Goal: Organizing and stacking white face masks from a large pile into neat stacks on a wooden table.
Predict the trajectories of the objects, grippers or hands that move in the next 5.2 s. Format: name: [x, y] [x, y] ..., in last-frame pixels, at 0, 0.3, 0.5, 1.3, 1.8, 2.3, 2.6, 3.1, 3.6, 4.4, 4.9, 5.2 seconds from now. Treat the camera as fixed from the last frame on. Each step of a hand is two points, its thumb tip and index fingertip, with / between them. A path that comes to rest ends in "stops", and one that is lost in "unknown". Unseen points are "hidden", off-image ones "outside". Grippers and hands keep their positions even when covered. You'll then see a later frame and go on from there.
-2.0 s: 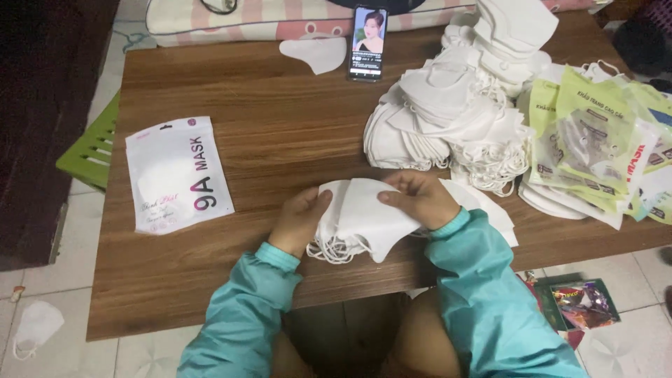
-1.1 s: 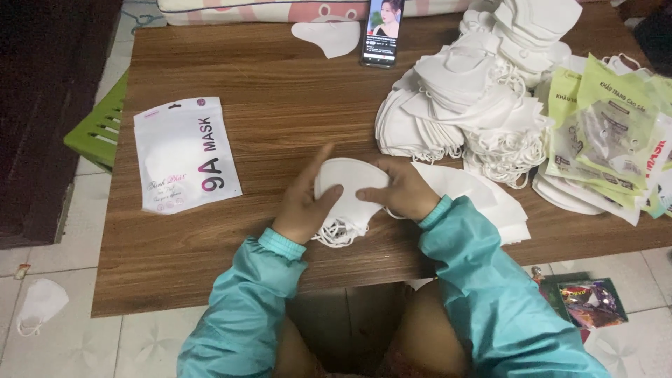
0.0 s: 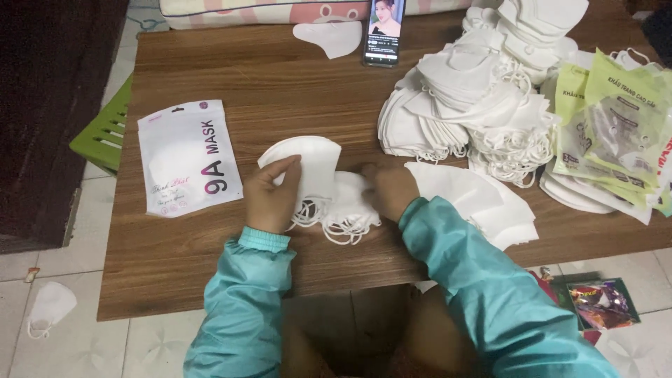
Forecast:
stack of white face masks: [304, 170] [298, 176] [303, 177] [306, 180] [311, 181] [312, 182] [314, 183] [301, 177] [325, 189] [320, 185] [319, 185] [307, 180]
white face mask: hidden [359, 187] [359, 187] [352, 185] [319, 183] [319, 184] [321, 185] [309, 179] hidden hidden hidden hidden
white face mask: hidden hidden hidden hidden hidden [366, 185] [366, 185] [370, 166] [348, 192] [328, 187] [326, 187] hidden
left hand: [296, 165]/[298, 157] [287, 168]/[290, 161] [294, 168]/[296, 163] [306, 171]/[305, 170] [292, 170]/[297, 168] [292, 170]/[297, 170] [294, 170]/[300, 171] [277, 162]/[285, 162] [307, 173]/[316, 175] [295, 168]/[303, 170] [295, 169]/[304, 170] [288, 166]/[298, 167]
right hand: [366, 193]/[366, 173] [386, 188]/[379, 165] [386, 186]/[380, 164] [377, 167]/[375, 158] [377, 181]/[379, 161] [383, 188]/[381, 158] [382, 188]/[381, 159] [389, 155]/[389, 147] [367, 175]/[367, 168] [376, 174]/[381, 159] [383, 189]/[384, 156] [394, 159]/[391, 146]

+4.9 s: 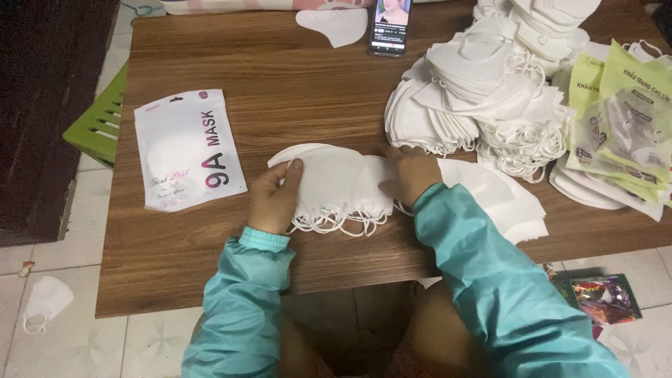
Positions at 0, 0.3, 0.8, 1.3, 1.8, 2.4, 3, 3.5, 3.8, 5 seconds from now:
stack of white face masks: [321, 182] [309, 176] [313, 181] [335, 191] [322, 180] [320, 181] [308, 174] [310, 174] [311, 176] [336, 191]
white face mask: hidden [372, 173] [361, 176] [348, 192] [329, 182] [327, 183] hidden hidden hidden hidden
white face mask: hidden hidden hidden hidden hidden hidden [373, 170] [370, 185] [370, 185] [348, 193]
left hand: [296, 165]/[306, 166] [290, 162]/[300, 163] [298, 164]/[308, 166] [315, 169]/[322, 173] [301, 164]/[305, 162] [298, 161]/[306, 161] [290, 160]/[295, 159] [291, 159]/[298, 159] [292, 161]/[299, 161] [317, 173]/[320, 169]
right hand: [386, 186]/[386, 152] [398, 155]/[395, 142] [385, 157]/[385, 153] [369, 173]/[369, 169] [376, 176]/[382, 157] [379, 179]/[380, 164] [400, 151]/[398, 137] [391, 180]/[392, 166] [391, 179]/[393, 168] [361, 178]/[365, 157]

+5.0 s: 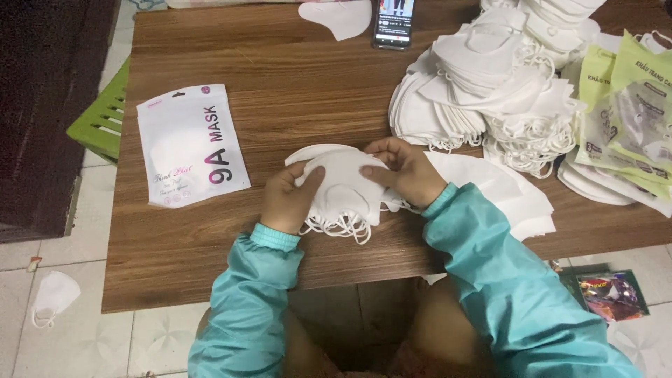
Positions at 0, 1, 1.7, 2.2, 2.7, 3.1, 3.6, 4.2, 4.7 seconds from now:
stack of white face masks: [338, 187] [324, 176] [336, 186] [339, 189] [326, 178] [325, 170] [340, 183] [337, 197] [355, 189]
white face mask: [350, 189] [331, 180] hidden hidden hidden hidden hidden hidden hidden
white face mask: hidden [386, 145] [357, 185] [349, 191] [335, 178] [332, 168] hidden hidden hidden
white face mask: hidden hidden hidden hidden hidden [363, 195] [392, 128] [367, 170] [357, 189]
left hand: [319, 169]/[322, 165] [297, 161]/[305, 158] [314, 166]/[321, 165] [325, 171]/[326, 170] [300, 163]/[305, 159] [300, 155]/[302, 151] [315, 171]/[330, 166] [320, 163]/[330, 170] [336, 176]/[334, 177]
right hand: [363, 173]/[367, 152] [405, 142]/[406, 134] [373, 172]/[376, 165] [359, 176]/[361, 170] [361, 184]/[372, 157] [374, 185]/[375, 172] [426, 119]/[430, 113] [397, 144]/[398, 137] [426, 154]/[429, 144]

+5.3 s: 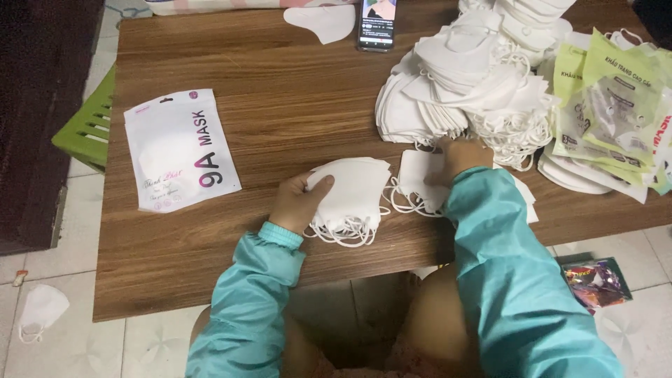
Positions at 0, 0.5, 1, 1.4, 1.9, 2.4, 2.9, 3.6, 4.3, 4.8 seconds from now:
stack of white face masks: [349, 193] [348, 198] [348, 198] [343, 196] [337, 200] [346, 202] [347, 203] [327, 173] [287, 152] [290, 154]
small pile of white face masks: hidden hidden hidden hidden hidden hidden hidden [340, 213] [335, 201] [360, 190]
white face mask: [422, 176] [422, 176] [422, 176] [419, 167] [376, 185] [360, 197] [355, 202] hidden hidden hidden
left hand: [331, 178]/[331, 182] [334, 181]/[334, 185] [333, 183]/[332, 187] [326, 173]/[322, 174] [327, 175]/[334, 177] [334, 177]/[344, 183] [333, 179]/[342, 185] [307, 175]/[315, 158] [266, 161]/[266, 143] [266, 162]/[267, 143]
right hand: [430, 179]/[439, 148] [432, 170]/[440, 148] [432, 172]/[436, 151] [434, 148]/[433, 139] [385, 164]/[387, 155] [366, 178]/[369, 171] [358, 181]/[361, 169] [370, 136]/[358, 151] [339, 206]/[344, 196] [357, 202]/[367, 182]

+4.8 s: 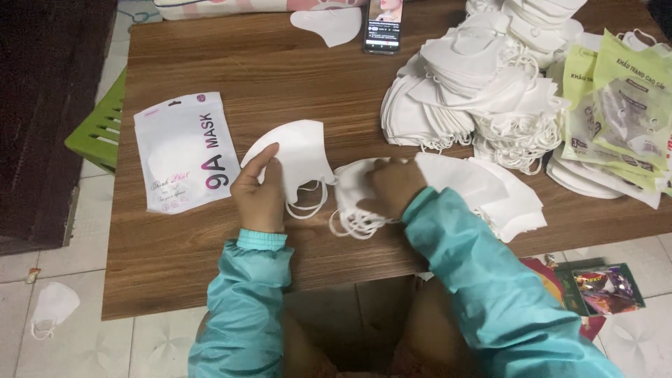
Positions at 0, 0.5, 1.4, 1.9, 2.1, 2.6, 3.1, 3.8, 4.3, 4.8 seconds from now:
stack of white face masks: [296, 154] [306, 159] [321, 170] [321, 170] [321, 170] [322, 173] [320, 177] [336, 181] [334, 180] [330, 181]
small pile of white face masks: [365, 191] [392, 178] [393, 187] stops
white face mask: hidden hidden [392, 171] [392, 171] [392, 171] [391, 172] [362, 175] [342, 180] [340, 179] hidden
white face mask: hidden hidden hidden hidden hidden hidden hidden [394, 174] [392, 175] [370, 176]
left hand: [272, 162]/[273, 144] [284, 164]/[287, 146] [303, 171]/[308, 156] [302, 171]/[309, 156] [302, 171]/[309, 156] [314, 172]/[319, 160] [320, 167]/[322, 165] [316, 169]/[322, 173] [311, 165]/[318, 170] [312, 165]/[320, 168]
right hand: [362, 203]/[372, 183] [396, 169]/[408, 147] [393, 181]/[415, 143] [394, 180]/[416, 147] [396, 180]/[415, 147] [413, 157]/[411, 146] [387, 153]/[386, 146] [396, 182]/[405, 145] [405, 151]/[403, 145] [392, 152]/[389, 146]

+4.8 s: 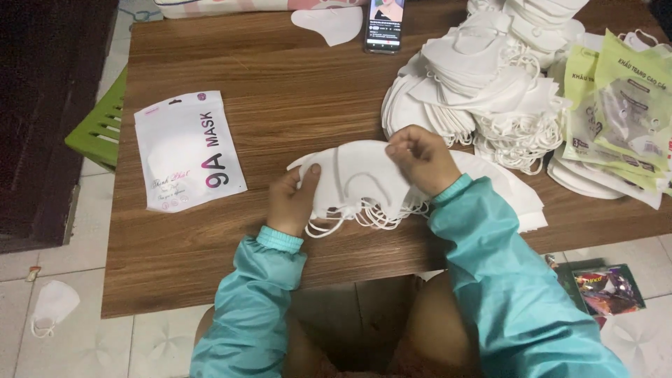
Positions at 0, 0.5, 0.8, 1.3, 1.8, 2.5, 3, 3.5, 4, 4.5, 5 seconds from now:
stack of white face masks: [330, 182] [342, 191] [342, 192] [345, 195] [335, 186] [334, 188] [334, 189] [326, 182] stops
white face mask: [370, 176] [355, 192] [353, 193] [352, 196] [339, 187] [338, 189] [337, 190] [329, 183] hidden hidden hidden
white face mask: hidden hidden hidden hidden [390, 175] [390, 175] [390, 175] [385, 160] [361, 179] [331, 185] [330, 186]
left hand: [312, 166]/[319, 169] [326, 172]/[334, 179] [325, 172]/[335, 180] [327, 173]/[334, 180] [309, 169]/[319, 169] [314, 180]/[325, 172] [315, 185]/[324, 174] [310, 178]/[316, 167] [318, 169]/[319, 165] [301, 166]/[305, 163] [297, 166]/[302, 165]
right hand: [392, 153]/[388, 147] [368, 166]/[365, 162] [365, 168]/[363, 164] [361, 173]/[360, 169] [391, 181]/[393, 149] [389, 184]/[403, 145] [406, 171]/[408, 147] [406, 141]/[404, 134] [383, 151]/[379, 144] [387, 176]/[395, 149] [395, 183]/[403, 150]

